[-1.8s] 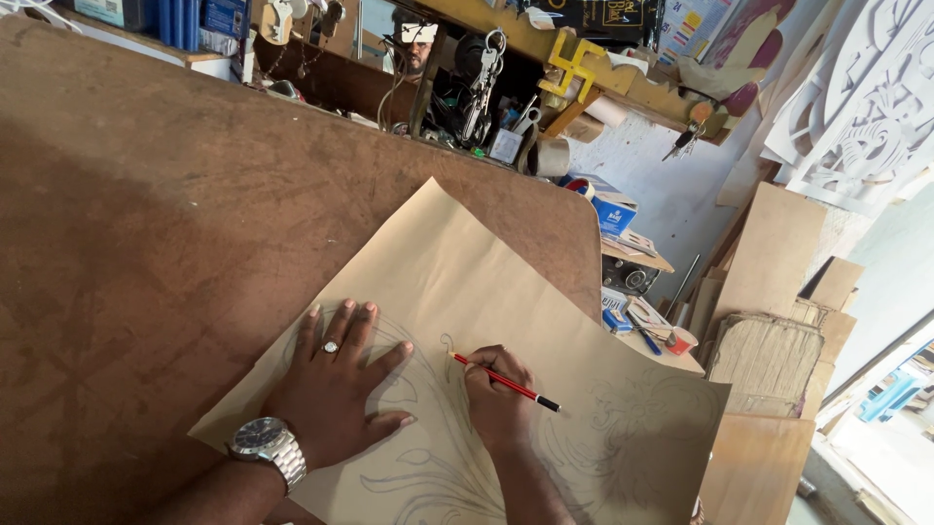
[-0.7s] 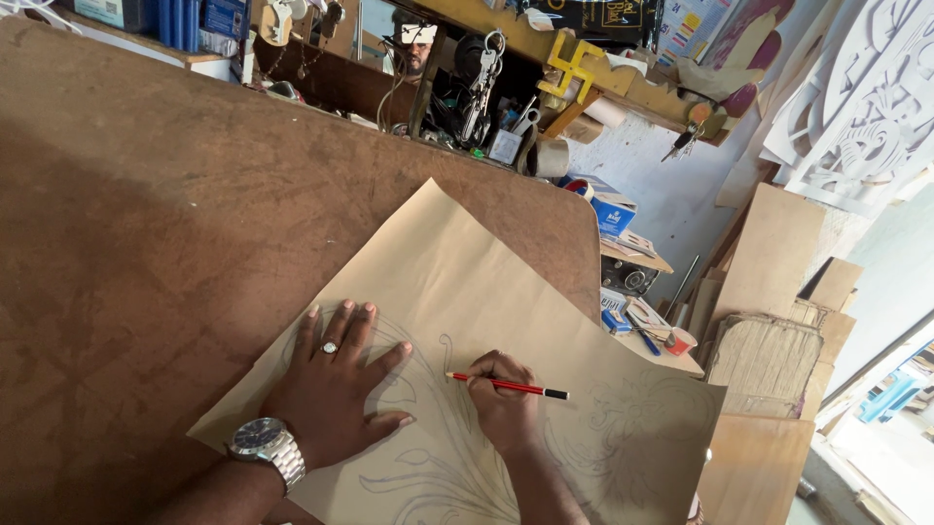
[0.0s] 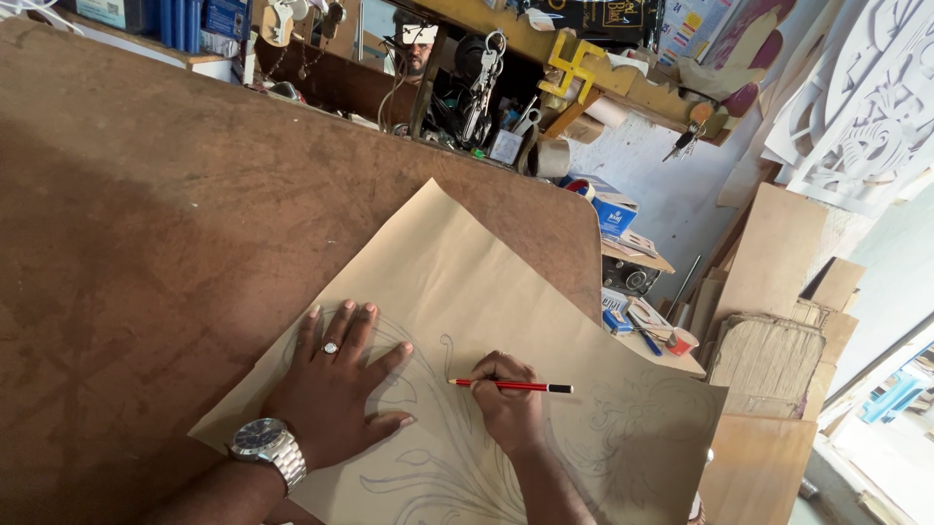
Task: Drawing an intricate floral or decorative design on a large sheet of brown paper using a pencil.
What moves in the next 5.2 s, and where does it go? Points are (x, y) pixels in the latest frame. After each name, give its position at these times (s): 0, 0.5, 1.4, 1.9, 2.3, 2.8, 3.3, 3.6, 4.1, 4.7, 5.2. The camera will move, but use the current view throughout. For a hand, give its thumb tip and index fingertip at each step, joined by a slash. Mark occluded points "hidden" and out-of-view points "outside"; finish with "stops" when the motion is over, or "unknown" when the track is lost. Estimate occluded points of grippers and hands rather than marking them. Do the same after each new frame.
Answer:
red and black pencil: (511, 385) (510, 383) (507, 378) (505, 375) (506, 376) (507, 380) (513, 359) (508, 360) (508, 360) (513, 367) (513, 384)
right hand: (482, 384)/(478, 382) (479, 380)/(477, 377) (475, 367)/(474, 365) (475, 361)/(472, 358) (475, 363)/(474, 359) (479, 374)/(475, 372) (484, 349)/(479, 348) (479, 349)/(476, 347) (481, 354)/(477, 351) (481, 365)/(479, 363) (482, 369)/(480, 368)

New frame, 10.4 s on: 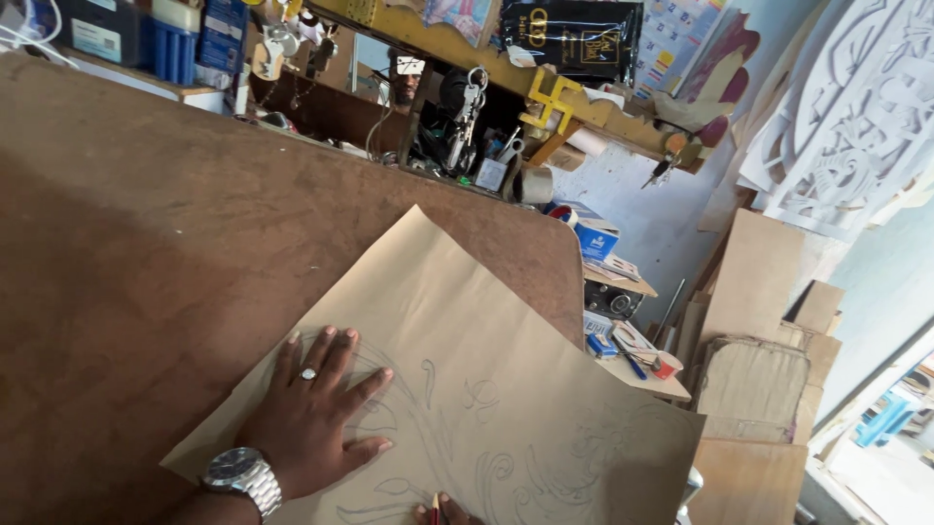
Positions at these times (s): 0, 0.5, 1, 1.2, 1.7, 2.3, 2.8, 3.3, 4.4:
red and black pencil: hidden hidden hidden (489, 479) (511, 451) (508, 455) (514, 452) (517, 449) (523, 465)

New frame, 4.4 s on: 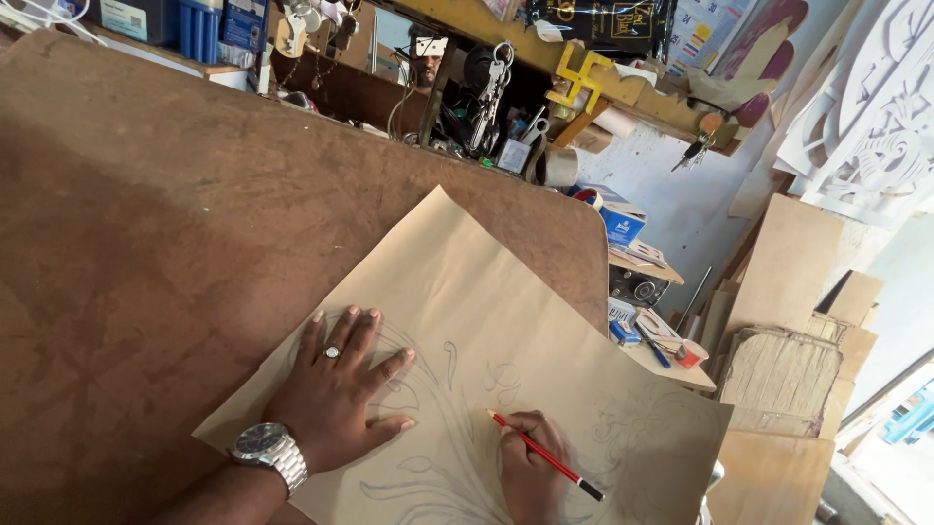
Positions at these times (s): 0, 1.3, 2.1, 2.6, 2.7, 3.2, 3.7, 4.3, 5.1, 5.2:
red and black pencil: (546, 455) (545, 451) (543, 447) (543, 443) (545, 435) (541, 427) stops
left hand: (407, 423)/(413, 345) (401, 423)/(407, 350) (397, 418)/(394, 360) (394, 419)/(392, 366) stops
right hand: (513, 430)/(511, 426) (512, 428)/(511, 421) (510, 424)/(509, 419) (511, 419)/(508, 413) (512, 414)/(508, 407) (510, 404)/(505, 399) (509, 402)/(504, 396) (507, 404)/(503, 399) (503, 410)/(502, 408) (503, 412)/(501, 409)

